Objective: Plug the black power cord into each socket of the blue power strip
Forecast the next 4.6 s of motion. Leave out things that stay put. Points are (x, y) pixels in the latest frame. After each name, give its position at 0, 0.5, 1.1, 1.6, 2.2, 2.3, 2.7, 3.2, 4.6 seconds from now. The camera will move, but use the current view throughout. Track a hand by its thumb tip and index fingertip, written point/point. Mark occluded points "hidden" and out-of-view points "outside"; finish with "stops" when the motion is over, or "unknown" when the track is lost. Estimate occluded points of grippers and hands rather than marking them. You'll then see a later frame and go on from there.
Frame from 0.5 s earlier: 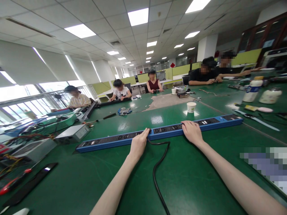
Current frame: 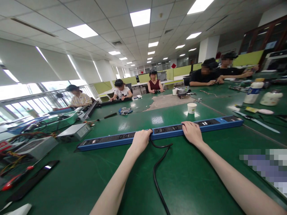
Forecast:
black power cord: (163, 157) (163, 157) (163, 153) (165, 152) (163, 152) (163, 152) (163, 153) (187, 138) (147, 148)
left hand: (147, 135)/(152, 132) (148, 133)/(153, 129) (158, 127)/(159, 121) (159, 131)/(159, 124) (153, 134)/(152, 128) (152, 134)/(151, 128) (152, 134)/(152, 129) (191, 144)/(197, 150) (149, 127)/(152, 129)
right hand: (184, 126)/(181, 124) (184, 126)/(182, 124) (182, 122)/(180, 121) (173, 123)/(173, 122) (171, 127)/(171, 126) (169, 127)/(169, 126) (167, 128)/(168, 127) (176, 113)/(177, 113) (179, 120)/(179, 119)

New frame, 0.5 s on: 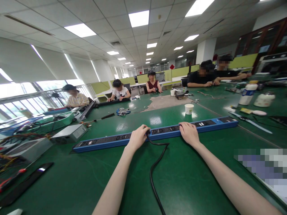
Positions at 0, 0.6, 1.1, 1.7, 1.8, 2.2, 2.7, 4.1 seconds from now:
black power cord: (160, 158) (160, 154) (162, 153) (161, 153) (160, 153) (160, 154) (183, 139) (144, 149)
left hand: (146, 134)/(151, 129) (155, 128)/(156, 122) (156, 132)/(157, 124) (150, 135)/(149, 129) (150, 135)/(149, 129) (149, 135)/(149, 129) (187, 145)/(193, 151) (147, 128)/(149, 130)
right hand: (181, 127)/(179, 124) (179, 123)/(177, 122) (170, 124)/(170, 123) (168, 128)/(168, 127) (167, 128)/(167, 127) (165, 129)/(166, 128) (173, 114)/(174, 114) (176, 121)/(177, 120)

